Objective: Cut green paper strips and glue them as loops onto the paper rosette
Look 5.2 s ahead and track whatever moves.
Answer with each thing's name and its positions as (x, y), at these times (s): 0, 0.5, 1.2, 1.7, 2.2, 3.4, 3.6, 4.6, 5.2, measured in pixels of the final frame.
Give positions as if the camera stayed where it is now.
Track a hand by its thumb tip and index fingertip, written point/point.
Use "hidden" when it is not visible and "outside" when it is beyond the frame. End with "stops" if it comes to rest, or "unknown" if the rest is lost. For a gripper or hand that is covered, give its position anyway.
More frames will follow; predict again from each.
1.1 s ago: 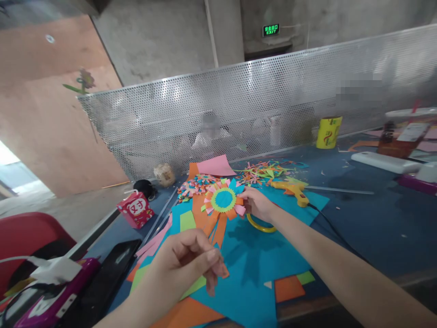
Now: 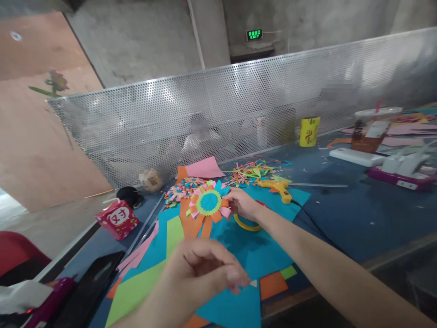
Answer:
left hand: (244, 277)/(245, 271) (307, 305)/(305, 248) outside/(330, 241) (312, 321)/(309, 248) (300, 281)/(305, 242) (286, 280)/(284, 237) (282, 272)/(280, 233) (282, 266)/(280, 235) (286, 272)/(285, 262)

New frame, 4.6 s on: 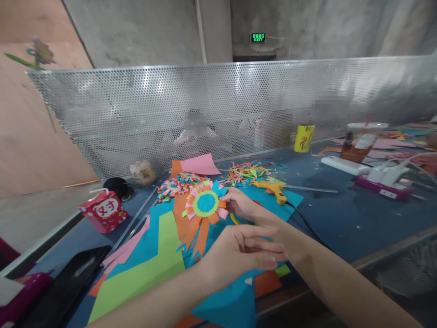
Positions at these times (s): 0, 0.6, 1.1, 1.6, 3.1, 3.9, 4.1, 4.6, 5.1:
multicolored paper rosette: (206, 203) (206, 203) (206, 203) (203, 188) (196, 223) (206, 200) (201, 209) (201, 222) (201, 222)
left hand: (282, 264)/(279, 234) (284, 270)/(281, 261) outside (228, 233)/(230, 203) (178, 210)/(181, 209) (180, 247)/(182, 220) (184, 254)/(188, 231) (181, 246)/(189, 227) (183, 248)/(193, 228)
right hand: (220, 199)/(224, 196) (221, 200)/(224, 196) (221, 200)/(222, 197) (219, 200)/(218, 196) (207, 212)/(217, 212) (217, 194)/(223, 195) (217, 196)/(218, 192) (260, 187)/(273, 181) (258, 184)/(270, 185)

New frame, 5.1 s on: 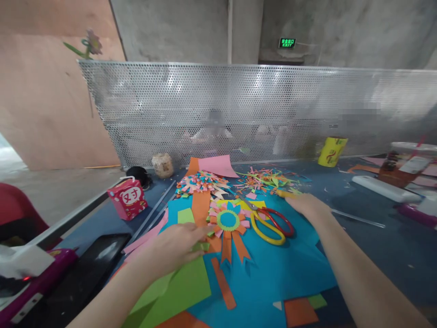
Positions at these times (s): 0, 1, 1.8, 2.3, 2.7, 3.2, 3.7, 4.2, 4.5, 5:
yellow hot glue gun: (292, 195) (252, 182) (226, 211) (225, 212) (226, 212) (227, 211) (224, 213) (224, 213) (226, 209) (254, 182)
short green paper strip: (203, 246) (200, 221) (194, 223) (193, 224) (193, 223) (192, 223) (192, 222) (192, 222) (192, 219) (195, 219)
left hand: (204, 250)/(214, 230) (202, 220)/(205, 215) (194, 217)/(195, 207) (195, 216)/(193, 208) (192, 215)/(191, 207) stops
right hand: (283, 194)/(295, 197) (248, 198)/(262, 185) (238, 219)/(240, 211) (239, 219)/(237, 214) (242, 218)/(239, 213) (243, 216)/(239, 213) (243, 218)/(237, 216) (243, 218)/(238, 216) (243, 215)/(240, 211) (256, 192)/(264, 185)

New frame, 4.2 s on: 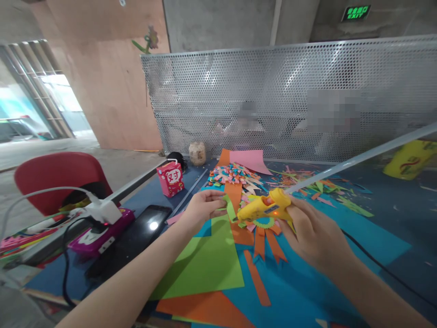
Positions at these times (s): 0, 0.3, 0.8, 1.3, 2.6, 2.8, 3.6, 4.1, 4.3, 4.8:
multicolored paper rosette: (263, 221) (263, 221) (263, 221) (263, 221) (260, 221) (262, 223) (269, 229) (259, 199) (260, 201) (262, 202)
yellow hot glue gun: (270, 205) (272, 202) (302, 179) (346, 203) (363, 214) stops
short green paper strip: (230, 208) (230, 205) (232, 206) (250, 198) (298, 188) (300, 187) (299, 203) (355, 212) (339, 225) (312, 225)
left hand: (227, 201)/(225, 195) (226, 200)/(224, 193) (228, 200)/(226, 192) (240, 192)/(239, 182) (257, 213)/(255, 193) (255, 208)/(255, 191) (271, 216)/(261, 207) (254, 231)/(273, 228) (254, 229)/(280, 230) (265, 224)/(276, 226)
right hand: (285, 215)/(280, 212) (285, 212)/(282, 207) (300, 191)/(311, 184) (345, 203)/(367, 202) (300, 187)/(302, 192) (304, 187)/(304, 189) (302, 198)/(302, 203) (364, 202)/(372, 203) (325, 217)/(324, 214) (310, 226)/(300, 221)

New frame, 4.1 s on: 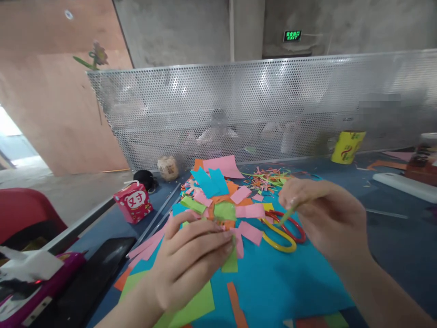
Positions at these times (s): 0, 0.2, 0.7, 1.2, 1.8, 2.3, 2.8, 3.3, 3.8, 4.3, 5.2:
multicolored paper rosette: (223, 211) (223, 214) (218, 217) (218, 218) (219, 220) (232, 243) (236, 244) (236, 247) (232, 254) (233, 251) (218, 219)
short green paper strip: (287, 215) (277, 230) (259, 234) (259, 246) (260, 239) (241, 201) (239, 198) (241, 204) (232, 215) (231, 211) (254, 246)
left hand: (215, 249)/(228, 244) (216, 247)/(234, 245) (220, 242)/(229, 242) (219, 241)/(228, 240) (216, 241)/(228, 238) (231, 233)/(222, 229) (236, 233)/(224, 228) (235, 233)/(224, 232) (233, 225)/(235, 224) (238, 233)/(231, 214) (217, 231)/(224, 227)
right hand: (293, 204)/(296, 206) (269, 224)/(262, 223) (259, 234)/(247, 233) (257, 236)/(243, 225) (261, 234)/(245, 229) (249, 224)/(249, 208) (248, 219)/(247, 207) (249, 217)/(249, 217) (241, 224)/(238, 205) (244, 220)/(242, 207) (251, 230)/(240, 229)

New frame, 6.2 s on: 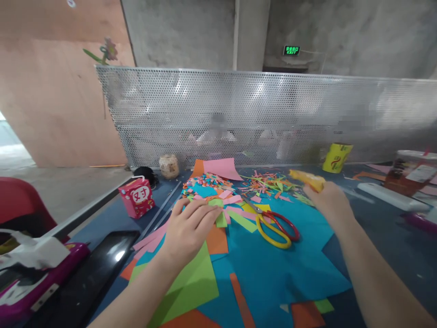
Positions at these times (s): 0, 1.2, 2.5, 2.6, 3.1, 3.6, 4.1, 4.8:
multicolored paper rosette: (216, 203) (207, 196) (219, 206) (223, 212) (234, 212) (239, 217) (244, 217) (244, 217)
yellow hot glue gun: (311, 181) (262, 194) (307, 201) (316, 207) stops
short green paper strip: (244, 222) (234, 219) (211, 183) (210, 182) (219, 186) (206, 226) (208, 240) (222, 234)
left hand: (215, 215)/(221, 211) (208, 208)/(213, 208) (215, 208)/(210, 202) (220, 210)/(215, 202) (221, 215)/(204, 191) (231, 237)/(226, 211) (231, 239)/(236, 233) unknown
right hand: (305, 185)/(314, 187) (267, 204)/(272, 202) (306, 197)/(316, 199) (291, 191)/(299, 191) (241, 213)/(241, 208) (257, 218)/(252, 220) (265, 218)/(257, 220) (265, 218)/(257, 220)

